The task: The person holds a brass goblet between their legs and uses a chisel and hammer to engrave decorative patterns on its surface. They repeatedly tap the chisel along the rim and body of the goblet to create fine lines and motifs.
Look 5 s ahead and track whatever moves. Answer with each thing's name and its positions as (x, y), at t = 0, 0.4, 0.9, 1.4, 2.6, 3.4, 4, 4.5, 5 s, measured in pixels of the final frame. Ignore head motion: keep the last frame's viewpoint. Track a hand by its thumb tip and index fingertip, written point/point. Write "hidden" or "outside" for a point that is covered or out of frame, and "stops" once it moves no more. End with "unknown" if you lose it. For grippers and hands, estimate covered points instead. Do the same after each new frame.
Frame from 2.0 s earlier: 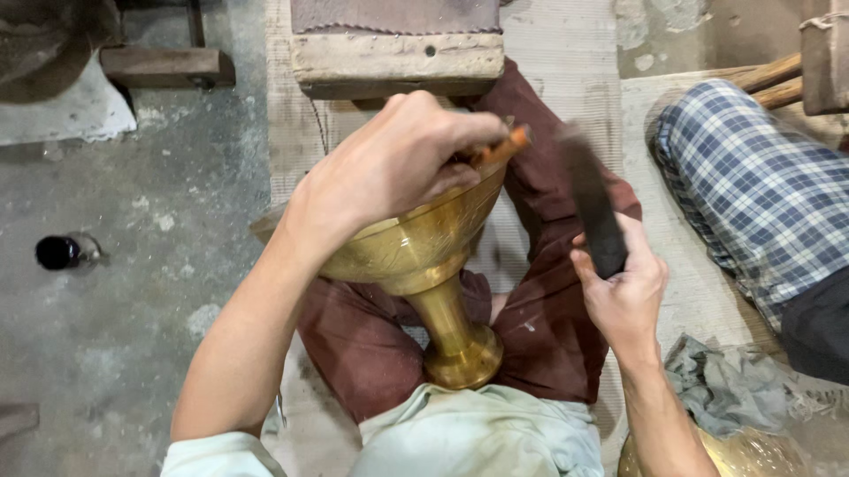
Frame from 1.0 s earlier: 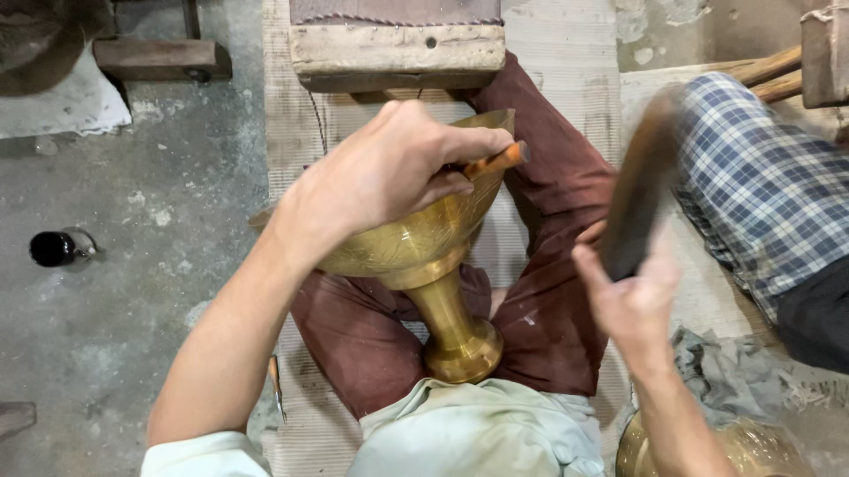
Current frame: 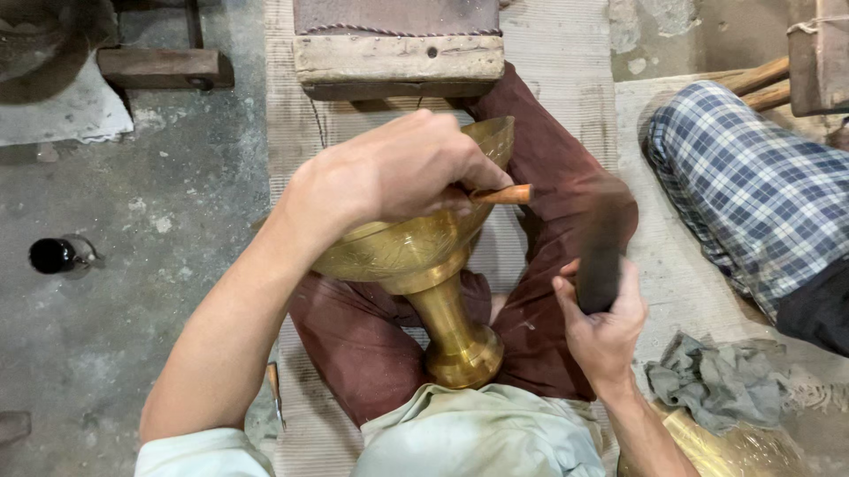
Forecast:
small orange-handled chisel: (491, 196) (488, 192) (474, 150) (477, 157) (440, 156) (463, 164) (422, 165) (384, 181) (387, 197)
flat dark wooden mallet: (600, 258) (591, 252) (598, 230) (584, 181) (617, 133) (627, 176) (558, 134) (533, 135) (498, 140)
left hand: (470, 198)/(521, 182) (457, 202)/(513, 179) (463, 180)/(483, 131) (461, 179)/(490, 141) (445, 183)/(453, 124) (448, 184)/(478, 132) (426, 184)/(418, 127) (409, 179)/(374, 160) (413, 184)/(393, 174)
right hand: (559, 276)/(585, 260) (560, 278)/(591, 248) (566, 273)/(592, 242) (613, 220)/(623, 180) (615, 197)/(634, 138) (614, 203)/(641, 161) (665, 166)/(639, 89) (655, 152)/(601, 81) (636, 139)/(586, 89)

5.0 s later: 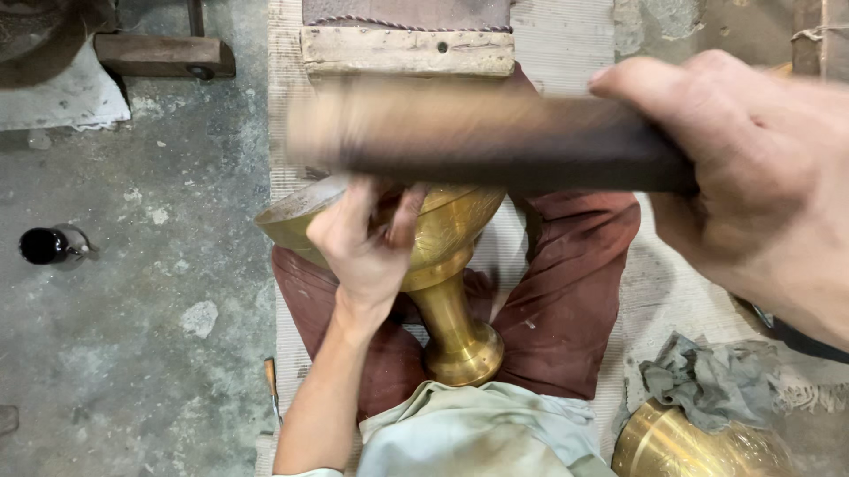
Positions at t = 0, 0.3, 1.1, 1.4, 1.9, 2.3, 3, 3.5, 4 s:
small orange-handled chisel: (393, 193) (424, 164) (488, 183) (479, 141) (491, 160) (478, 155) (460, 167) (486, 196) (480, 204)
flat dark wooden mallet: (511, 138) (593, 96) (632, 236) (554, 228) (657, 209) (574, 206) (645, 174) (610, 259) (586, 257)
left hand: (419, 180)/(399, 170) (437, 174)/(425, 137) (463, 204)/(506, 166) (467, 172)/(501, 105) (469, 181)/(516, 137) (466, 185)/(501, 138) (449, 192)/(469, 144) (452, 211)/(505, 185) (449, 223)/(497, 191)
right hand: (650, 141)/(604, 88) (661, 165)/(630, 115) (580, 250)/(617, 232) (559, 273)/(579, 231) (594, 234)/(634, 220) (592, 250)/(604, 208) (617, 208)/(645, 161) (570, 265)/(597, 247) (572, 270)/(603, 249)

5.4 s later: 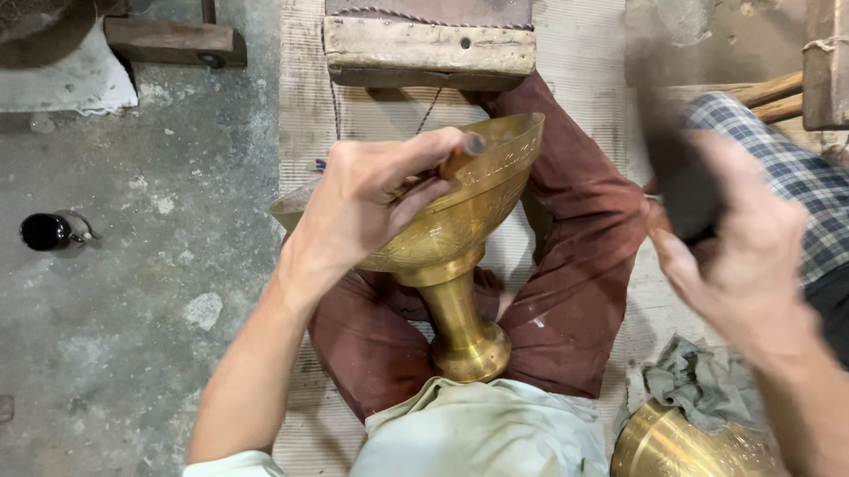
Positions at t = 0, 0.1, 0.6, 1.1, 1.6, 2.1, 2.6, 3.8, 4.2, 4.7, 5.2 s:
small orange-handled chisel: (454, 160) (444, 160) (434, 161) (470, 169) (470, 171) (421, 170) (380, 183) (479, 173) (494, 201) (489, 166) (486, 177)
flat dark wooden mallet: (674, 152) (594, 152) (590, 159) (699, 178) (589, 187) (589, 118) (548, 147) (599, 192) (598, 248) (655, 225) (585, 211)
left hand: (453, 188)/(463, 134) (441, 183)/(450, 130) (440, 168)/(452, 137) (453, 193)/(484, 145) (458, 192)/(484, 149) (431, 182)/(421, 137) (417, 182)/(385, 159) (471, 192)/(492, 156) (461, 219)/(506, 188) (465, 190)/(506, 146) (464, 192)/(509, 154)
right hand: (657, 190)/(681, 130) (678, 192)/(661, 129) (658, 195)/(641, 146) (606, 223)/(649, 184) (644, 202)/(632, 176) (664, 168)/(633, 99) (671, 152)/(617, 112) (661, 218)/(647, 188) (585, 254)/(609, 227) (598, 238)/(633, 226) (608, 262)/(614, 218)

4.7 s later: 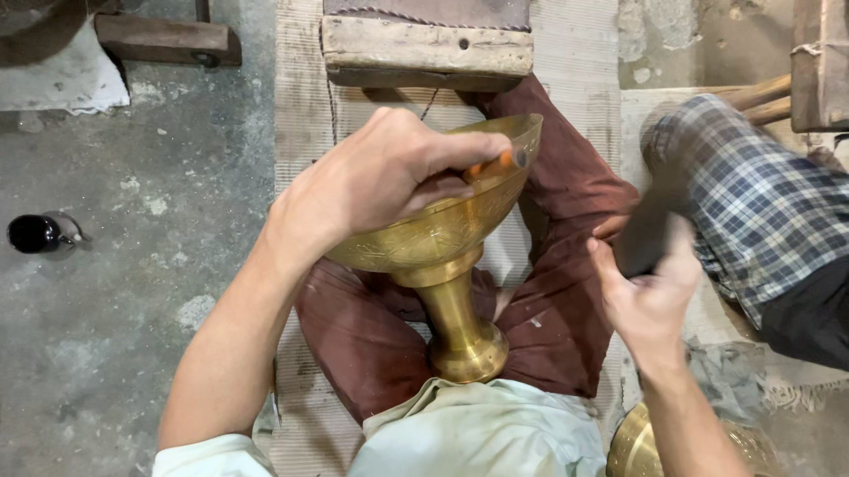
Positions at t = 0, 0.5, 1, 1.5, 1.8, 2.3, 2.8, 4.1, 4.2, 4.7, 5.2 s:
small orange-handled chisel: (488, 167) (485, 178) (423, 170) (476, 192) (477, 210) (472, 215) (464, 209) (412, 175) (413, 173) (304, 194) (378, 165)
flat dark wooden mallet: (650, 225) (581, 212) (625, 170) (657, 223) (569, 251) (625, 269) (562, 244) (534, 145) (608, 87) (570, 148) (574, 154)
left hand: (464, 190)/(505, 146) (463, 193)/(508, 155) (430, 190)/(428, 140) (454, 207)/(495, 172) (446, 214)/(497, 193) (455, 217)/(495, 198) (439, 216)/(477, 191) (416, 193)/(406, 152) (410, 192)/(410, 152) (316, 217)/(307, 183) (385, 186)/(376, 155)
right hand: (595, 238)/(629, 226) (604, 261)/(610, 218) (619, 202)/(637, 164) (598, 247)/(621, 234) (590, 271)/(599, 245) (580, 267)/(595, 256) (585, 274)/(592, 238) (618, 166)/(607, 108) (604, 162)/(612, 88) (525, 206)/(545, 164) (538, 197)/(549, 172)

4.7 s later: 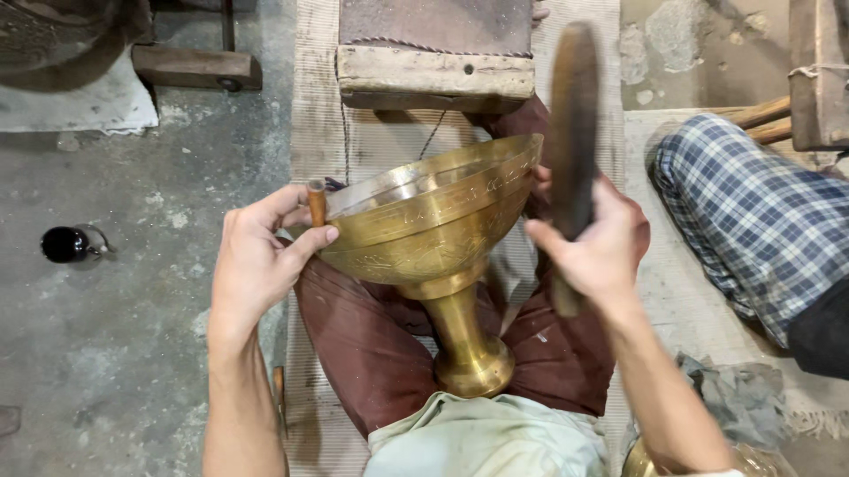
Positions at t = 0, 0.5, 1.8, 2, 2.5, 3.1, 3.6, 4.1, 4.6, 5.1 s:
small orange-handled chisel: (317, 209) (387, 182) (509, 157) (498, 158) (451, 167) (429, 179) (444, 179) (494, 161) (514, 191) (516, 158)
flat dark wooden mallet: (573, 166) (578, 172) (623, 184) (611, 170) (613, 125) (576, 162) (582, 149) (609, 189) (594, 242) (605, 253)
left hand: (328, 231)/(320, 198) (394, 202)/(386, 172) (500, 185)/(527, 141) (491, 180)/(514, 129) (454, 178)/(455, 141) (449, 179)/(425, 160) (454, 180)/(447, 160) (493, 183)/(505, 140) (490, 216)/(531, 181) (492, 190)/(532, 138)
right hand: (529, 222)/(548, 181) (543, 214)/(554, 189) (626, 232)/(649, 209) (649, 220)/(670, 182) (682, 184)/(676, 127) (656, 172)/(630, 118) (687, 168)/(666, 113) (654, 229)/(667, 198) (589, 282)/(614, 264) (571, 285)/(592, 259)

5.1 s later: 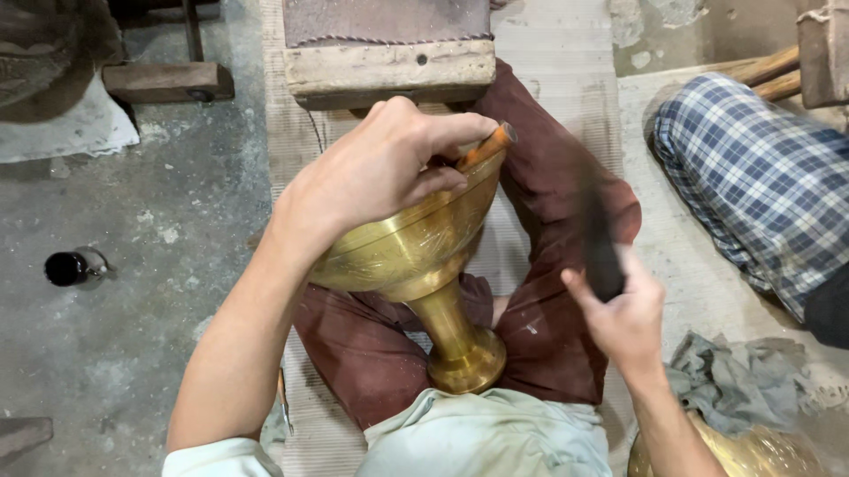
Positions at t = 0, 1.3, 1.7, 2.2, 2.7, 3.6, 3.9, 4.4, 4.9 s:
small orange-handled chisel: (480, 151) (429, 165) (464, 173) (481, 204) (473, 204) (453, 166) (453, 168) (425, 165) (411, 167)
flat dark wooden mallet: (598, 236) (697, 121) (637, 205) (567, 258) (586, 259) (565, 232) (638, 195) (705, 101) (581, 170)
left hand: (459, 186)/(495, 128) (431, 187)/(424, 134) (451, 201)/(472, 154) (454, 219)/(504, 190) (445, 223)/(487, 190) (443, 193)/(466, 135) (439, 198)/(464, 140) (423, 192)/(417, 132) (419, 187)/(411, 137)
right hand: (564, 272)/(585, 243) (630, 211)/(660, 190) (597, 247)/(624, 232) (560, 301)/(583, 272) (575, 294)/(605, 268) (577, 279)/(598, 246) (615, 235)/(654, 199) (643, 178)/(660, 148) (653, 218)/(641, 172)

